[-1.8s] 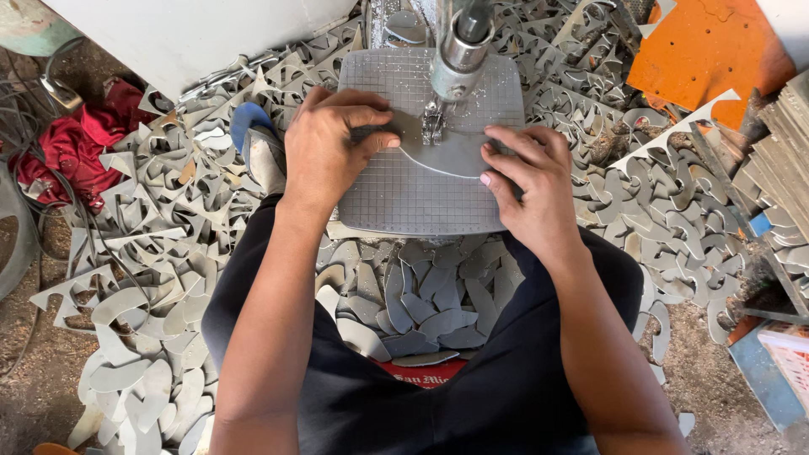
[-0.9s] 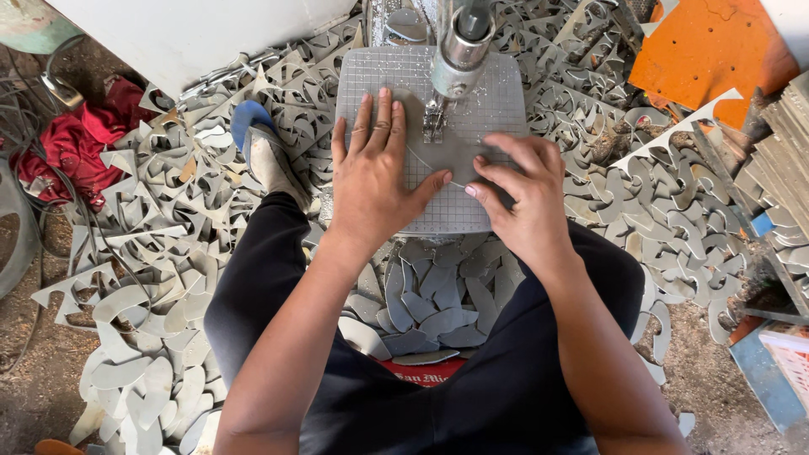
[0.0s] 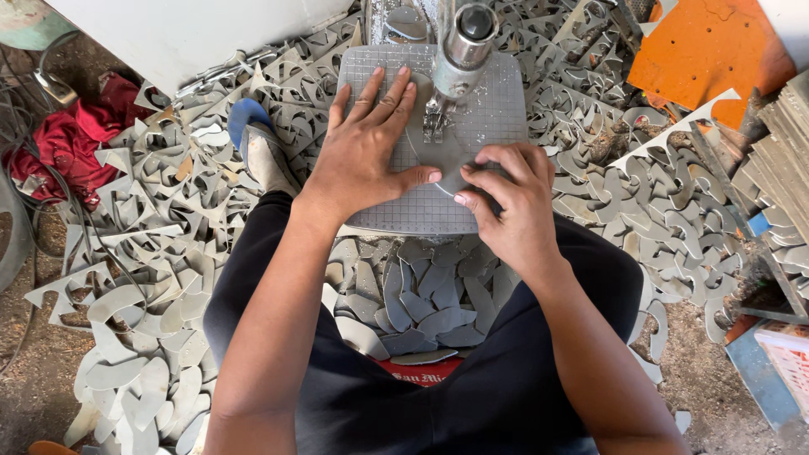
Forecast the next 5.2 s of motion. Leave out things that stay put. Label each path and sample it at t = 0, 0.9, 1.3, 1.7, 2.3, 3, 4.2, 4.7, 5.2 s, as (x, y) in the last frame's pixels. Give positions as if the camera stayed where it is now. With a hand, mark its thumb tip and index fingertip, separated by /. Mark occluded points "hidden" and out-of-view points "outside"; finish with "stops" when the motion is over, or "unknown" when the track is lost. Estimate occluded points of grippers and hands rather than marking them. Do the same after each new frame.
curved gray sheet piece: (440, 149) (437, 148) (434, 145) (432, 143) (431, 139) (430, 135) (434, 123) (434, 120) (435, 116)
left hand: (442, 184)/(408, 90) (448, 185)/(412, 110) (437, 186)/(416, 110) (434, 191)/(421, 103) (429, 183)/(415, 110) (444, 199)/(414, 110) (429, 187)/(412, 118) (424, 179)/(409, 120) (424, 173)/(407, 120)
right hand: (458, 197)/(465, 176) (444, 198)/(471, 162) (435, 199)/(467, 169) (433, 195)/(468, 170) (423, 191)/(461, 172) (448, 201)/(454, 170) (455, 176)/(455, 135) stops

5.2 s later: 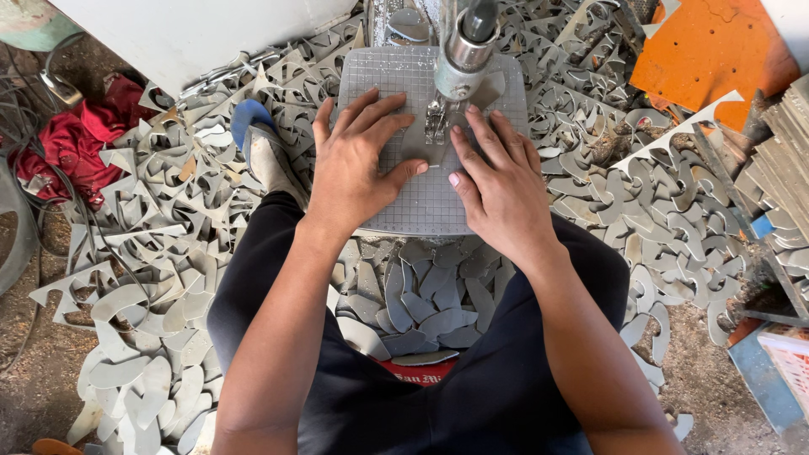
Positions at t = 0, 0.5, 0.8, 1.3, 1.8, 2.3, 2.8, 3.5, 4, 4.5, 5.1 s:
curved gray sheet piece: (436, 118) (436, 114) (436, 113) (435, 110) (435, 106) (435, 102) (435, 99) (437, 95) (399, 74) (400, 178) hidden
left hand: (425, 174)/(409, 121) (425, 168)/(408, 119) (423, 165)/(408, 118) (421, 160)/(407, 116) (421, 155)/(410, 114) (421, 151)/(416, 115) (420, 145)/(422, 113) (421, 135)/(426, 104) (404, 132)/(388, 103) (410, 263)/(419, 225) (438, 345)/(445, 325)
right hand: (456, 174)/(456, 134) (456, 172)/(456, 131) (454, 169)/(456, 128) (454, 169)/(456, 129) (453, 168)/(456, 125) (453, 166)/(457, 124) (452, 163)/(458, 121) (454, 160)/(462, 114) (477, 159)/(496, 128) (436, 250)/(431, 203) (594, 248)/(602, 218)

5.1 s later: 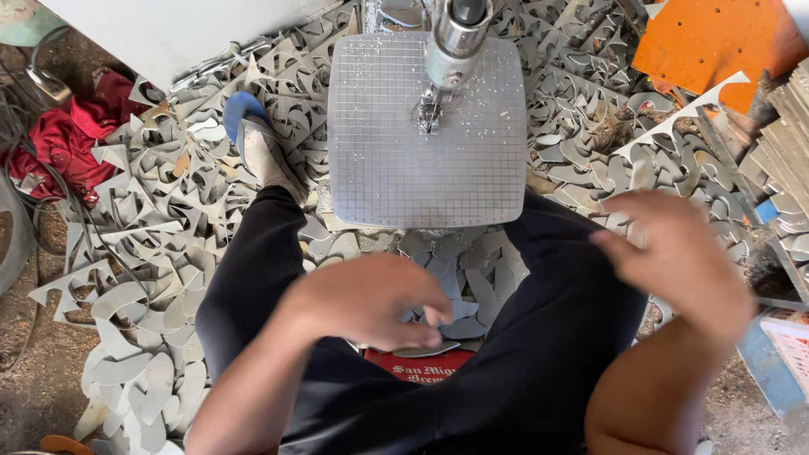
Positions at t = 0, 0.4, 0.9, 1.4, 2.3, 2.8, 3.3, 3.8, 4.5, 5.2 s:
curved gray sheet piece: hidden hidden hidden (437, 330) (435, 158) (442, 149) (443, 147) stops
left hand: (437, 340)/(444, 319) (400, 250)/(395, 245) (402, 274)/(378, 255) (451, 320)/(452, 310) (405, 188)/(382, 144) (406, 177)/(404, 144) (411, 176)/(407, 144) (411, 174)/(407, 141) (406, 165)/(405, 133) (397, 153)/(388, 122)
right hand: (596, 238)/(604, 207) (481, 288)/(489, 283) (475, 278)/(494, 274) (501, 276)/(493, 269) (479, 166)/(488, 123) (479, 163)/(488, 135) (478, 161)/(490, 135) (478, 160)/(488, 133) (474, 161)/(490, 137) (482, 160)/(487, 148)

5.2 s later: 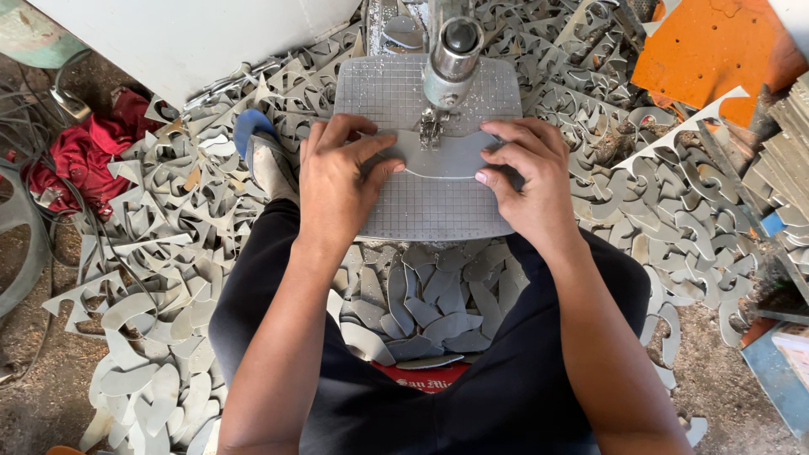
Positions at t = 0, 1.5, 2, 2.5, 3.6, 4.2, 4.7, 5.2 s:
curved gray sheet piece: (441, 157) (438, 160) (437, 159) (432, 151) (429, 152) (432, 143) (431, 139) (432, 134)
left hand: (399, 168)/(391, 139) (452, 173)/(395, 101) (447, 180)/(402, 95) (437, 181)/(406, 104) (437, 181)/(409, 114) (426, 177)/(417, 108) (415, 184)/(409, 137) (428, 194)/(409, 131)
right hand: (482, 174)/(488, 163) (473, 196)/(475, 181) (462, 198)/(477, 161) (444, 206)/(476, 175) (438, 204)/(468, 178) (421, 197)/(462, 137) (415, 199)/(457, 143) (439, 196)/(459, 139)

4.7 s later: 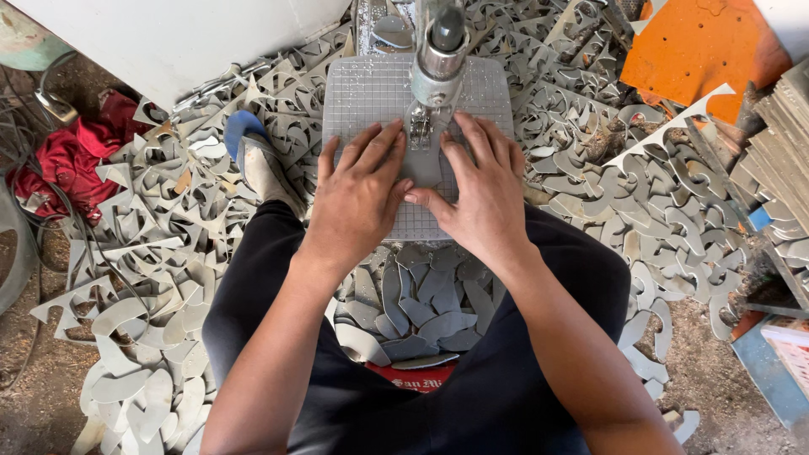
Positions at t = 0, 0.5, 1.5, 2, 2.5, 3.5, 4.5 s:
curved gray sheet piece: (422, 139) (423, 133) (424, 125) (423, 121) (424, 117) (426, 106) (428, 102)
left hand: (406, 184)/(400, 137) (420, 194)/(400, 131) (406, 183)/(398, 125) (406, 176)/(398, 122) (403, 171)/(397, 120) (403, 157)/(394, 117) (402, 149)/(403, 117)
right hand: (407, 199)/(448, 142) (431, 196)/(450, 138) (436, 193)/(454, 136) (435, 189)/(455, 134) (434, 186)/(455, 131) (437, 182)/(458, 129) (438, 178)/(461, 127)

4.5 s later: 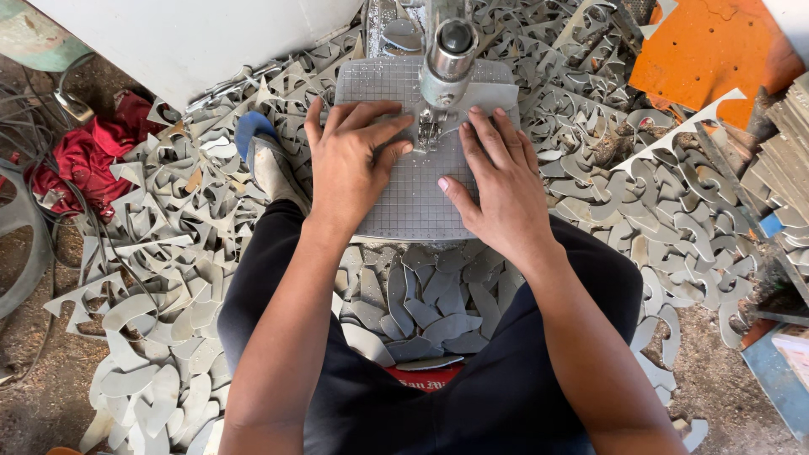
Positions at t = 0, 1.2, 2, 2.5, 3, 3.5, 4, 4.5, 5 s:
curved gray sheet piece: (436, 104) (399, 93) (397, 196) (647, 191) hidden hidden hidden hidden hidden
curved gray sheet piece: hidden hidden hidden hidden hidden (441, 327) (453, 195) (445, 167) (445, 161)
left hand: (410, 150)/(411, 118) (392, 128)/(385, 117) (422, 275)/(426, 259) (414, 303)/(426, 276) (428, 302)/(439, 285) (442, 314)/(444, 298) (410, 195)/(403, 182) (417, 199)/(405, 161) (419, 192)/(407, 159)
right hand: (445, 180)/(468, 129) (457, 173)/(468, 135) (435, 259)/(421, 214) (670, 240)/(689, 196) (475, 308)/(484, 302) (505, 263)/(505, 261) (498, 196)/(503, 174) (473, 186)/(476, 167) (471, 177)/(473, 158)

